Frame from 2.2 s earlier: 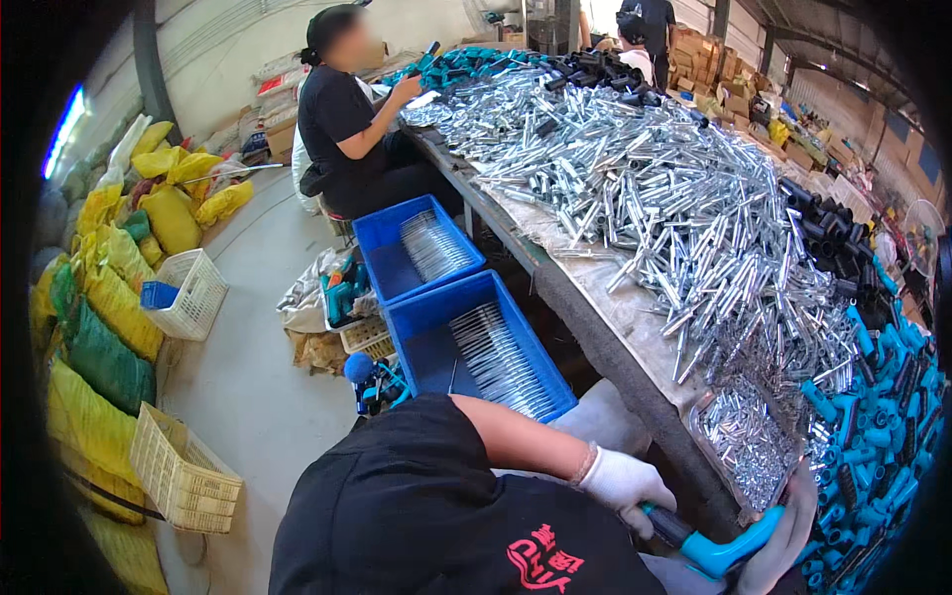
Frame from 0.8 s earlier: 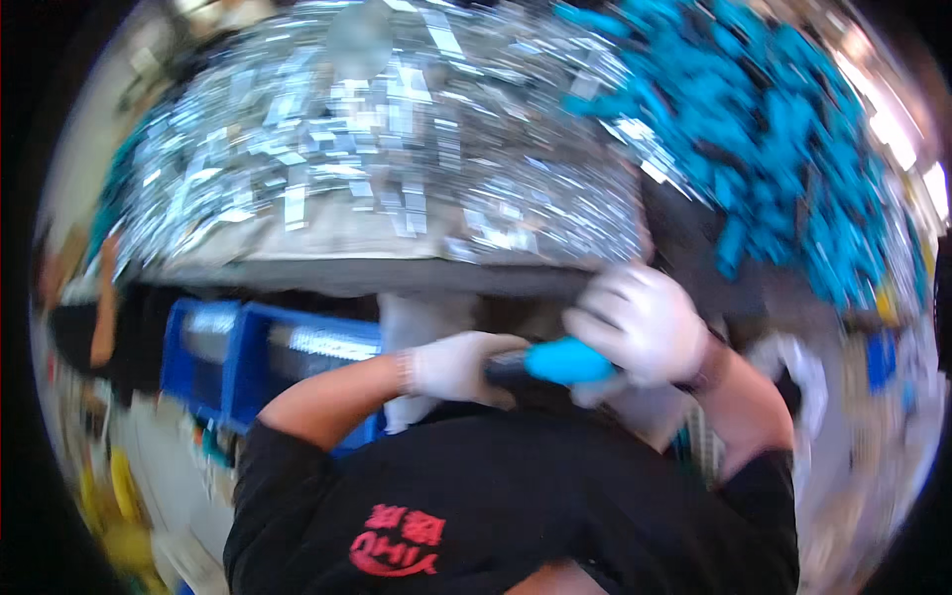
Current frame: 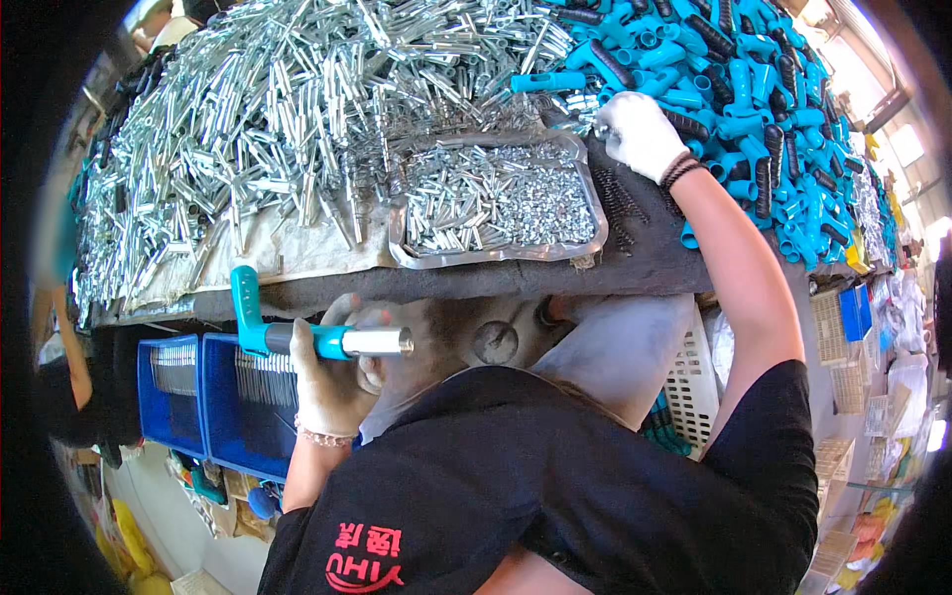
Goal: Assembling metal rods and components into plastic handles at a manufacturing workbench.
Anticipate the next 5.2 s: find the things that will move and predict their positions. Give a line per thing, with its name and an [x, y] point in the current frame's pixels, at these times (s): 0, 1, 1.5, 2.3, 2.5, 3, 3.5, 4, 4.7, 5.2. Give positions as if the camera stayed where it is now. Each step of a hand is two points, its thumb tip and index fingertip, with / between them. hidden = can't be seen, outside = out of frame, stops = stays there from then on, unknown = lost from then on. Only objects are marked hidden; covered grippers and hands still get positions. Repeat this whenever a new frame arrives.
teal and black pistol-grip handle with metal barrel: [290, 338] [333, 371] [340, 363] [356, 357] [351, 376] [341, 364] [340, 365] [329, 355] [340, 356] [350, 358]
small metal end cap: [601, 122] [524, 340] [524, 337] [548, 342] [532, 333] [528, 324] [534, 337] [508, 323] [526, 324] [536, 332]
left hand: [290, 319]/[351, 297] [409, 370]/[440, 335] [415, 358]/[443, 326] [446, 363]/[463, 340] [439, 375]/[455, 346] [417, 349]/[439, 323] [425, 360]/[445, 329] [406, 346]/[423, 316] [422, 351]/[441, 321] [428, 353]/[448, 328]
right hand: [613, 135]/[609, 121] [514, 351]/[516, 330] [523, 349]/[529, 333] [545, 320]/[540, 317] [532, 317]/[526, 330] [529, 325]/[523, 308] [534, 343]/[528, 326] [515, 328]/[512, 311] [540, 319]/[533, 319] [534, 329]/[529, 327]

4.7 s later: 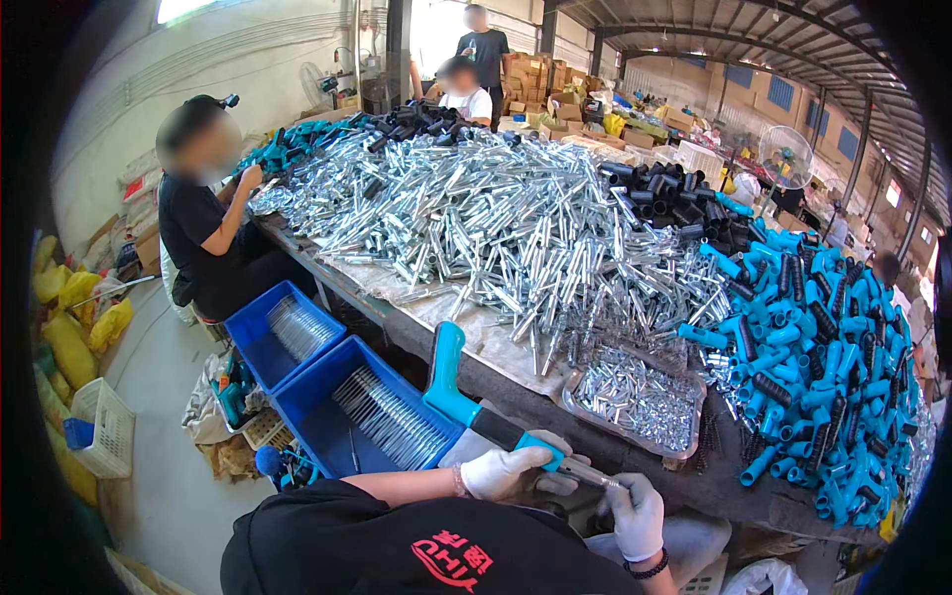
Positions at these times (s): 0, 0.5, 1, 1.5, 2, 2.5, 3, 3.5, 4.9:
teal and black pistol-grip handle with metal barrel: [491, 425] [494, 431] [495, 432] [493, 424] [528, 409] [644, 425] [631, 524] [614, 507] hidden
left hand: [548, 456]/[568, 449] [550, 460]/[568, 456] [549, 460]/[568, 456] [557, 462]/[572, 457] [595, 477]/[596, 470] [635, 486]/[635, 478] [580, 524]/[598, 512] [588, 453]/[588, 437] [591, 398]/[591, 388]
right hand: [625, 485]/[619, 484] [615, 492]/[611, 490] [615, 493]/[612, 492] [597, 496]/[611, 477] [584, 496]/[596, 482] [576, 482]/[588, 462] [648, 542]/[657, 505] [625, 513]/[629, 508] [572, 509]/[576, 508]

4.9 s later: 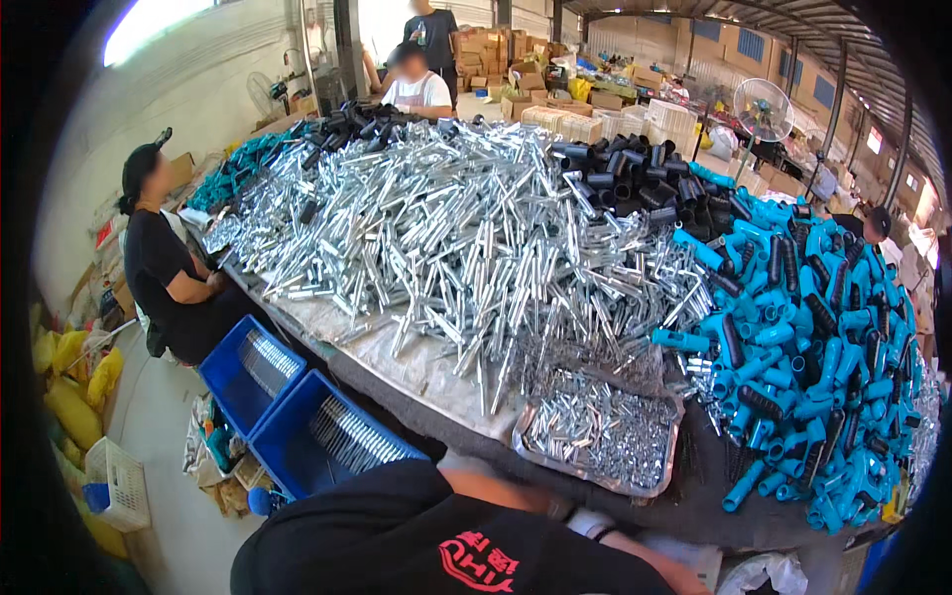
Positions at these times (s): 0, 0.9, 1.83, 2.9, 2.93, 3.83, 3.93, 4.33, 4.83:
teal and black pistol-grip handle with metal barrel: hidden hidden [638, 589] [604, 592] [607, 594] hidden hidden hidden hidden
left hand: [563, 420]/[564, 407] [549, 533]/[552, 526] [586, 559]/[594, 550] [497, 508]/[516, 487] [494, 506]/[513, 484] [516, 532]/[533, 507] [508, 525]/[524, 500] [507, 517]/[521, 492] [517, 517]/[533, 492]
right hand: [559, 524]/[564, 520] [554, 530]/[565, 525] outside [595, 587]/[604, 579] [592, 590]/[601, 580] unknown

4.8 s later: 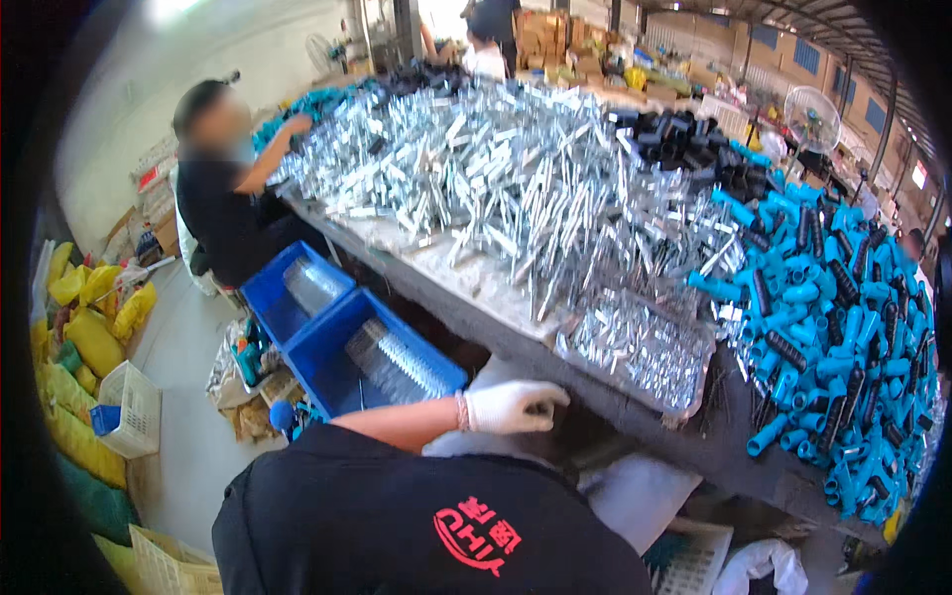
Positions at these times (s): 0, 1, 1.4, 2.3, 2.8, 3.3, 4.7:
slotted silver metal tube: hidden [463, 269] [628, 356] [617, 415] [631, 422] [626, 413] [607, 449]
left hand: [547, 424]/[564, 401] [457, 273]/[466, 266] [464, 232]/[464, 214] [435, 205]/[440, 203] [470, 209]/[474, 198] [529, 176]/[525, 161] [593, 453]/[612, 430]
right hand: [694, 464]/[710, 462] [588, 373]/[590, 348] [632, 353]/[644, 349] [669, 406]/[665, 415] [677, 413]/[674, 423] [670, 402]/[669, 413] [617, 452]/[637, 448]

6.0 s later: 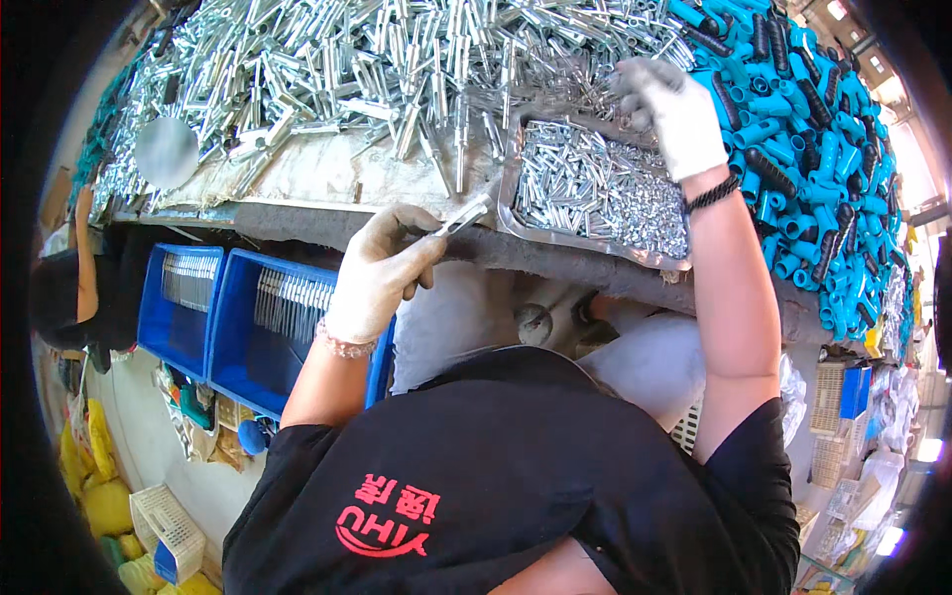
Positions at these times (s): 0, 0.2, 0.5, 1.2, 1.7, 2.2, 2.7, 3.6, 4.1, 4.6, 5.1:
slotted silver metal tube: [461, 217] [477, 206] [487, 208] [489, 207] [501, 191] [505, 180] hidden hidden hidden hidden hidden
thin coil spring: hidden hidden hidden hidden [686, 134] [657, 151] [675, 120] [698, 137] [691, 169] [678, 170] [697, 184]
left hand: [438, 238]/[437, 231] [453, 227]/[450, 223] [465, 225]/[462, 223] [468, 224]/[465, 224] [487, 214]/[485, 196] [522, 184]/[526, 164] [625, 117]/[583, 58] [688, 141]/[694, 126] [692, 155]/[682, 143] [676, 152]/[665, 140] [684, 200]/[677, 189]
right hand: [622, 74]/[614, 75] [627, 68]/[624, 72] [686, 57]/[676, 48] [631, 203]/[617, 161] [693, 147]/[686, 127] [669, 166]/[665, 154] [683, 136]/[687, 129] [691, 160]/[682, 156] [683, 197]/[694, 181] [684, 197]/[689, 178] [702, 215]/[707, 202]

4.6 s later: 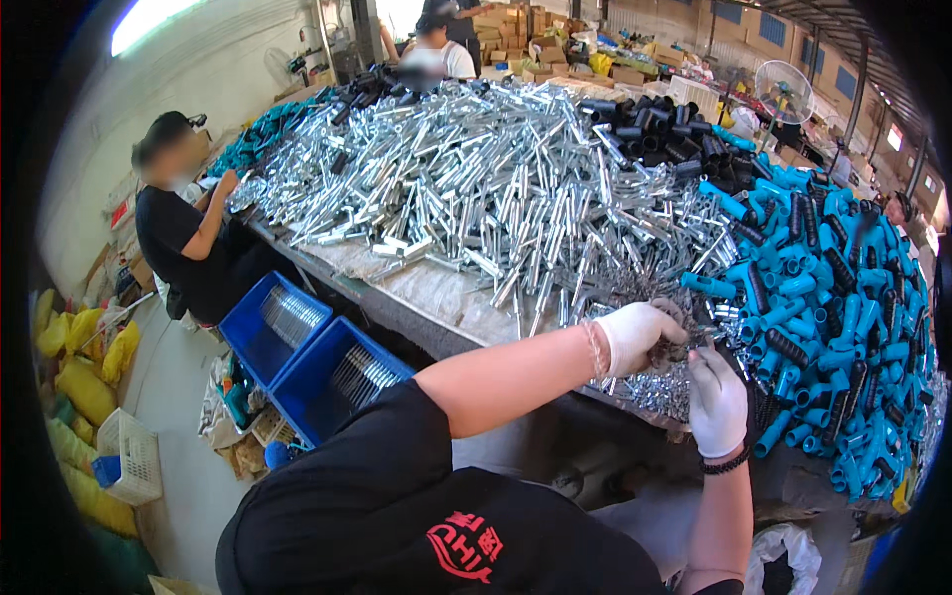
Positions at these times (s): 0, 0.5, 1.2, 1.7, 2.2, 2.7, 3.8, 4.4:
slotted silver metal tube: hidden hidden [581, 347] [585, 333] [585, 338] [514, 460] [356, 369] [354, 364]
thin coil spring: [689, 348] [702, 359] [720, 343] [704, 372] [684, 405] hidden hidden hidden
left hand: [688, 334]/[683, 325] [684, 369]/[682, 362] [695, 386]/[697, 349] [598, 353]/[611, 329] [570, 358]/[578, 341] [491, 464]/[503, 433] [366, 380]/[364, 379] [366, 379]/[365, 374]
right hand: [693, 371]/[694, 354] [707, 385]/[711, 374] [732, 358]/[732, 348] [741, 424]/[745, 410] [688, 420]/[697, 400] [516, 453]/[513, 458] [574, 451]/[570, 451] [561, 459]/[556, 459]

